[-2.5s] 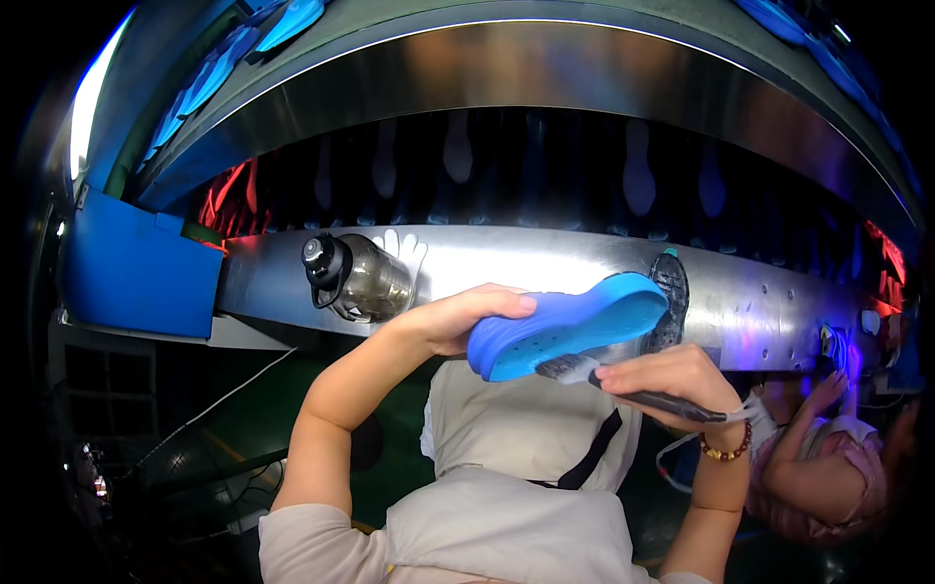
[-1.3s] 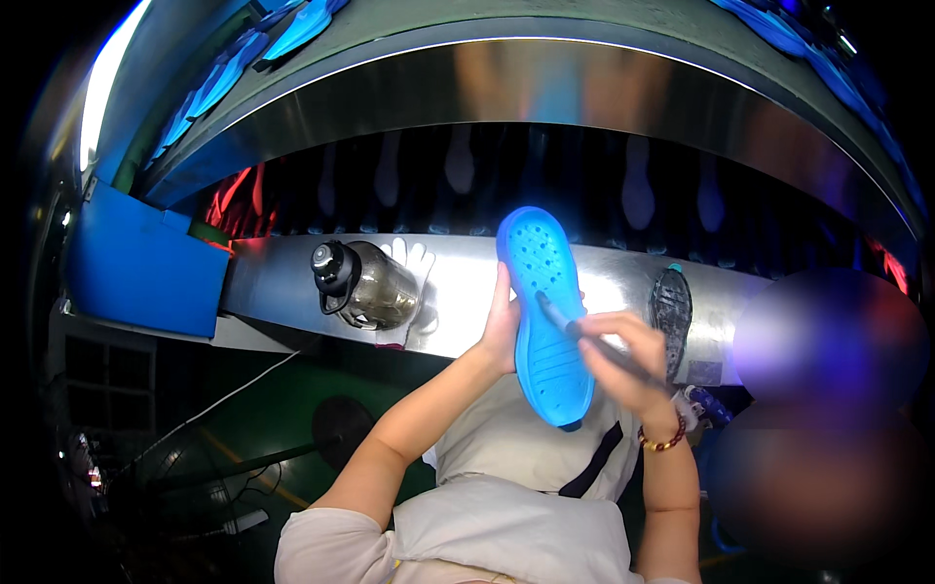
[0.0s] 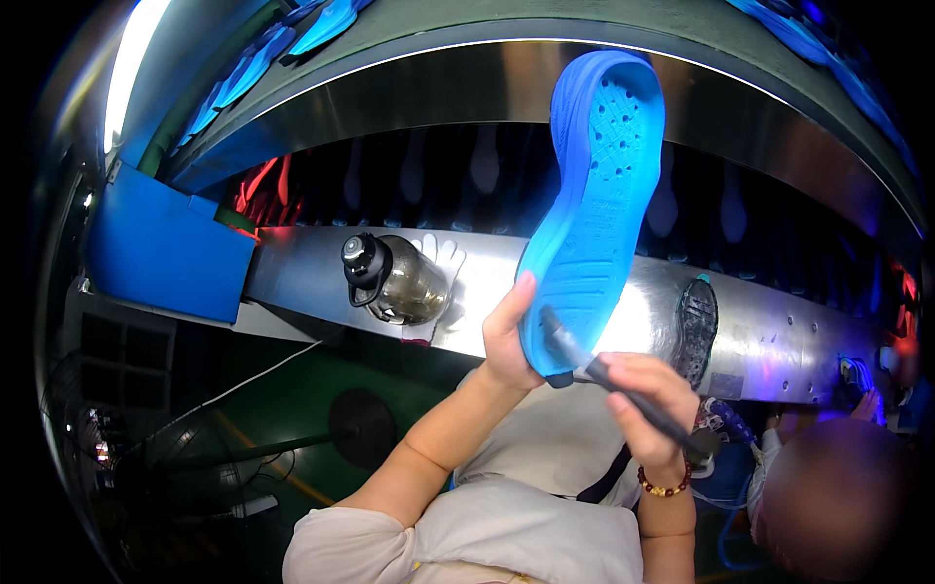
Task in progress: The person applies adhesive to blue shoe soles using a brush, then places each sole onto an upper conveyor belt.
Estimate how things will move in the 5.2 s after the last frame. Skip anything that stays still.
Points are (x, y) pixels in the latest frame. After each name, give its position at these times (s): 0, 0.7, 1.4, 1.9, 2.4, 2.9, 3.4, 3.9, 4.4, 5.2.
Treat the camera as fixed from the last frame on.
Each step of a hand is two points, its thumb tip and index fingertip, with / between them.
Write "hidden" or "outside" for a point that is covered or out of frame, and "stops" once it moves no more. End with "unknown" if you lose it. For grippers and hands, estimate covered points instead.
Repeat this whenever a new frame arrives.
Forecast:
blue shoe sole: (592, 216) (614, 210) (608, 366) (607, 327) (592, 296) outside outside stops
blue shoe sole: hidden hidden hidden hidden outside outside outside (754, 24) (545, 166) (626, 338)
black-handled glue brush: (621, 385) (636, 377) (650, 428) (677, 380) (650, 376) (691, 364) (703, 368) (730, 370) (739, 357) (661, 338)
left hand: (522, 266)/(581, 244) (520, 232)/(592, 232) (608, 328)/(610, 350) (584, 293)/(606, 311) (560, 275)/(590, 286) (340, 12)/outside outside (770, 56)/(735, 26) (444, 264)/(518, 225) (575, 296)/(636, 305)
right hand: (610, 399)/(612, 371) (624, 388)/(620, 364) (642, 425)/(625, 417) (660, 393)/(650, 370) (629, 356)/(630, 337) (709, 367)/(694, 353) (718, 369)/(708, 357) (731, 371)/(731, 353) (742, 362)/(742, 341) (645, 323)/(649, 306)

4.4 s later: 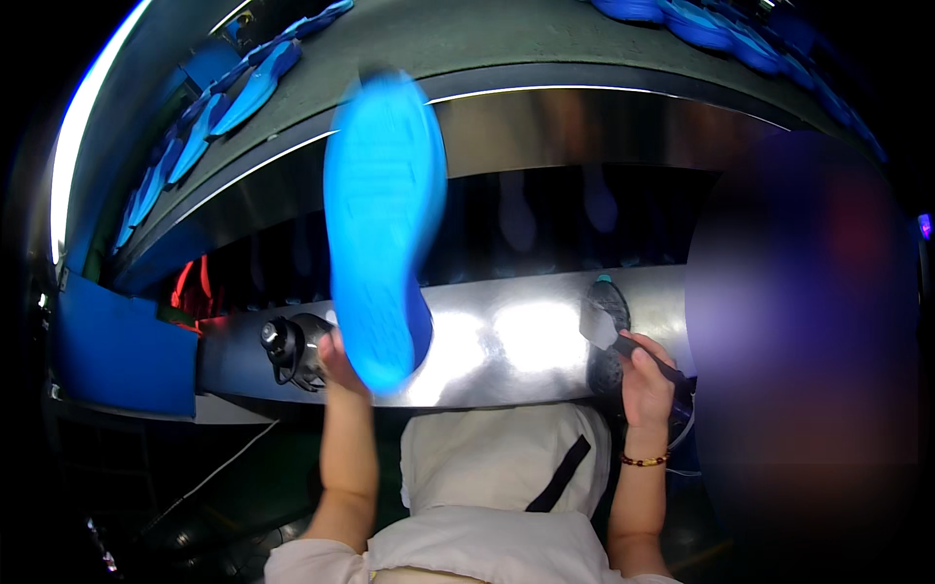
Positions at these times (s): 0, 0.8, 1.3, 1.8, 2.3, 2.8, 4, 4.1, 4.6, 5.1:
blue shoe sole: (384, 231) (518, 360) (515, 369) (475, 323) (436, 294) (462, 266) (503, 375) (499, 369) (458, 349) (474, 329)
black-handled glue brush: (636, 350) (534, 357) (557, 348) (563, 383) (563, 426) (566, 381) (601, 423) (592, 390) (591, 413) (529, 433)
left hand: (312, 340)/(373, 290) (458, 334)/(523, 326) (454, 326)/(538, 327) (401, 308)/(505, 295) (357, 293)/(462, 259) (380, 284)/(480, 253) (465, 341)/(500, 356) (451, 327)/(493, 344) (376, 287)/(432, 309) (408, 289)/(490, 285)
right hand: (640, 354)/(636, 333) (515, 346)/(515, 330) (543, 361)/(538, 341) (552, 401)/(543, 378) (559, 428)/(548, 410) (572, 390)/(564, 368) (587, 438)/(568, 428) (580, 404)/(568, 389) (584, 429)/(573, 412) (513, 428)/(503, 415)

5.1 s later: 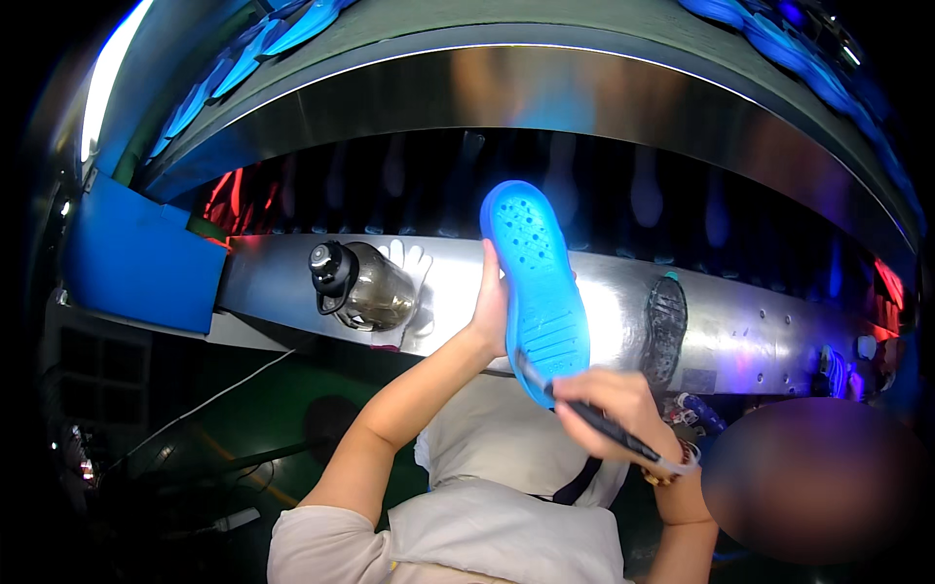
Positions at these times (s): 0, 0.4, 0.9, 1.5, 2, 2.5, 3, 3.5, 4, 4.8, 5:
blue shoe sole: (539, 295) (525, 281) (533, 244) (585, 220) (599, 238) (584, 349) (571, 331) (553, 314) outside outside outside
black-handled glue brush: (587, 412) (587, 442) (618, 387) (586, 451) (566, 462) (590, 425) (641, 393) (646, 387) (673, 323) (683, 344) (683, 344)
left hand: (479, 240)/(563, 254) (446, 227)/(553, 232) (435, 199)/(545, 199) (477, 245)/(553, 228) (502, 230)/(568, 240) (567, 317)/(590, 326) (550, 309)/(578, 320) (526, 296)/(559, 302) outside (496, 330)/(482, 326) (467, 281)/(456, 276)
right hand: (571, 404)/(566, 389) (576, 439)/(564, 418) (622, 393)/(616, 369) (571, 452)/(572, 429) (558, 455)/(556, 442) (603, 429)/(582, 423) (615, 401)/(603, 378) (598, 404)/(592, 386) (684, 336)/(678, 330) (623, 368)/(608, 381) (589, 417)/(589, 422)

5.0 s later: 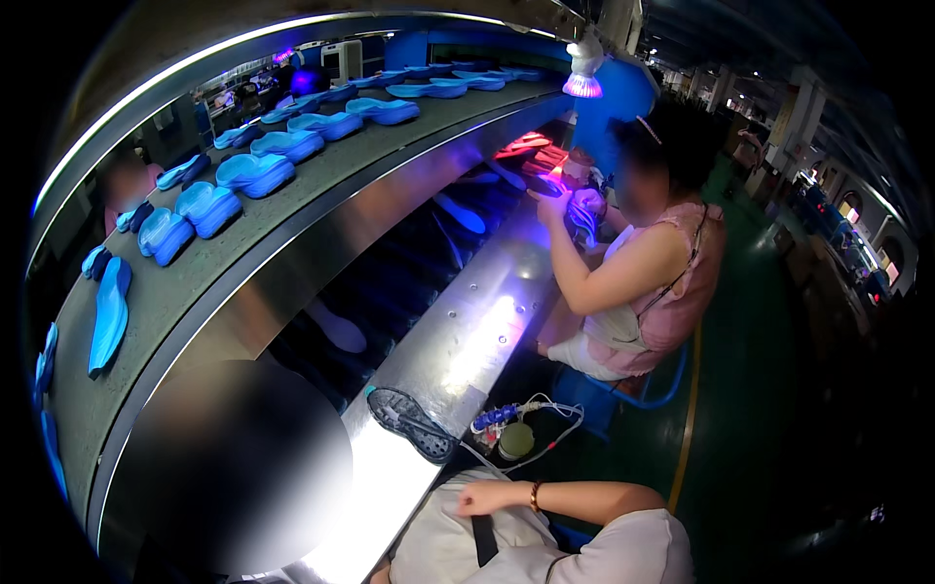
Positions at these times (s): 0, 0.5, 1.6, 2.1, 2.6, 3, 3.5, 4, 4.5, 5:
blue shoe sole: (165, 234) (165, 234) (165, 234) (165, 234) (165, 234) (165, 234) (165, 234) (154, 249) (254, 172) (212, 345)
blue shoe sole: (207, 207) (207, 207) (207, 207) (207, 207) (207, 207) (207, 207) (207, 207) (203, 207) (316, 146) hidden
blue shoe sole: (256, 172) (256, 172) (256, 172) (256, 172) (256, 172) (256, 172) (256, 172) (246, 176) (345, 126) hidden
blue shoe sole: (288, 145) (288, 145) (288, 145) (288, 145) (288, 145) (288, 145) (288, 145) (288, 145) (366, 112) hidden
left hand: (303, 537)/(298, 541) (251, 533)/(249, 536) (286, 527)/(283, 530) (389, 572)/(389, 578) (383, 573)/(386, 580) (403, 565)/(404, 569) (196, 248)/(173, 217) (208, 239)/(187, 233) (293, 185)/(274, 188) (210, 445)/(207, 408)
right hand: (455, 510)/(463, 509) (446, 481)/(452, 479) (438, 471)/(440, 468) (444, 462)/(444, 461) (453, 457)/(446, 459) (458, 457)/(450, 460) (463, 454)/(454, 457) (470, 469)/(461, 471) (475, 465)/(464, 466) (488, 425)/(471, 448)

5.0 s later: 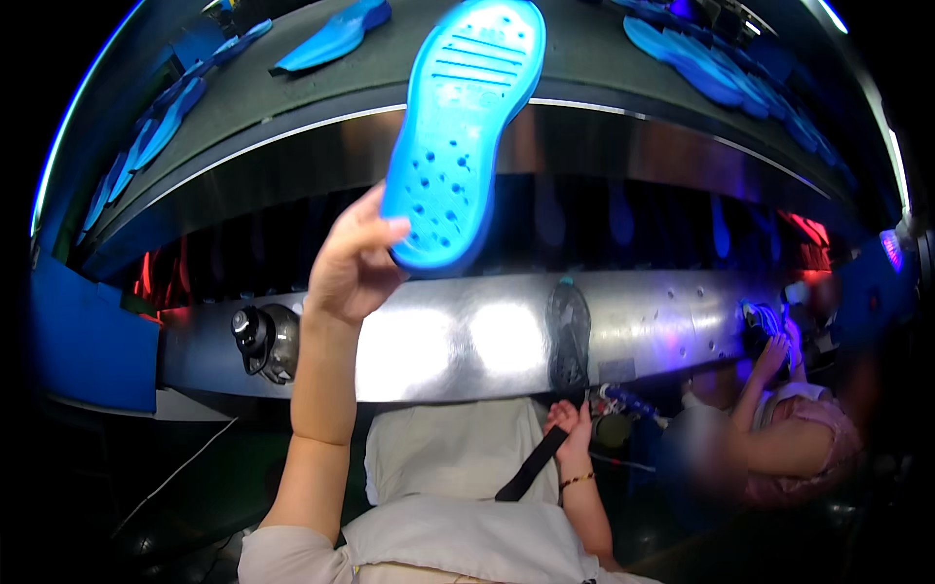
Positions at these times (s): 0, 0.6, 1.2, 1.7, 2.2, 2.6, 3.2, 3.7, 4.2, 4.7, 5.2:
blue shoe sole: (460, 134) (418, 363) (456, 340) (483, 351) (473, 336) (457, 342) (448, 323) (382, 291) (419, 252) (516, 308) (479, 356)
black-handled glue brush: (570, 345) (570, 345) (595, 329) (527, 301) (481, 334) (529, 322) (522, 369) (517, 407) (517, 355) (505, 406) (537, 392)
left hand: (376, 218)/(401, 182) (408, 368)/(441, 360) (406, 318)/(478, 327) (424, 322)/(502, 322) (415, 315)/(477, 302) (394, 311)/(478, 314) (374, 302)/(467, 293) (307, 297)/(402, 257) (346, 285)/(441, 256) (424, 319)/(476, 313) (439, 339)/(470, 349)
right hand: (590, 402)/(561, 404) (616, 372)/(606, 357) (599, 330)/(590, 312) (529, 303)/(524, 289) (469, 330)/(469, 316) (504, 345)/(499, 325) (495, 385)/(487, 367) (506, 415)/(498, 400) (521, 362)/(513, 342) (491, 418)/(479, 402) (523, 410)/(508, 400)

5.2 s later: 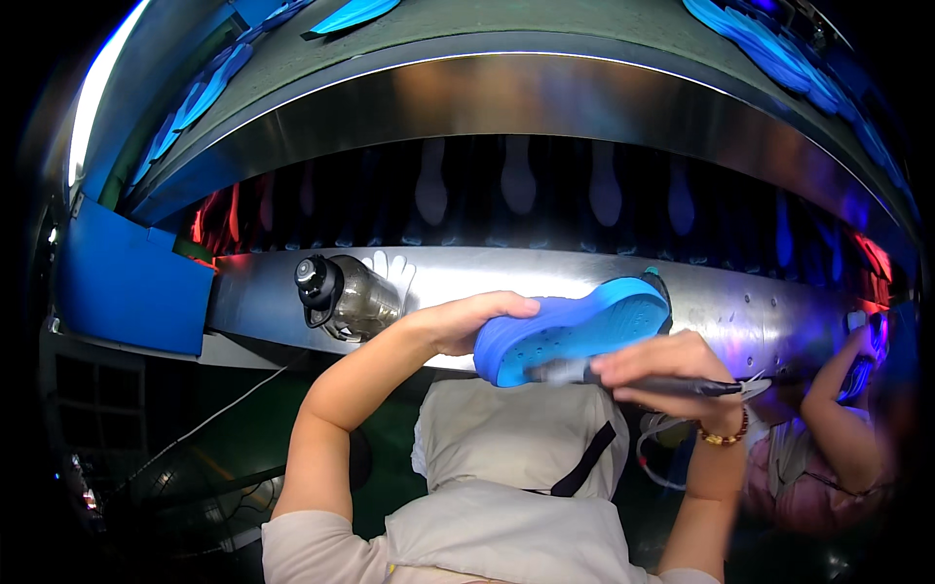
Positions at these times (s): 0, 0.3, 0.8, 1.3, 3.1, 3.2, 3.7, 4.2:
blue shoe sole: (571, 331) (560, 325) (528, 298) (527, 302) (586, 214) (616, 281) (578, 337) (554, 301)
black-handled glue brush: (636, 380) (650, 365) (615, 328) (620, 332) (592, 440) (615, 388) (656, 394) (667, 360)
left hand: (540, 309)/(563, 322) (507, 295)/(537, 312) (459, 244)/(547, 248) (447, 242)/(544, 234) (494, 199)/(565, 208) (553, 248)/(592, 270) (557, 309)/(565, 324) (529, 285)/(544, 288)
right hand: (617, 397)/(605, 384) (629, 374)/(621, 357) (599, 336)/(598, 315) (586, 360)/(583, 337) (579, 434)/(578, 419) (597, 395)/(591, 381) (639, 404)/(624, 391) (654, 372)/(641, 350)

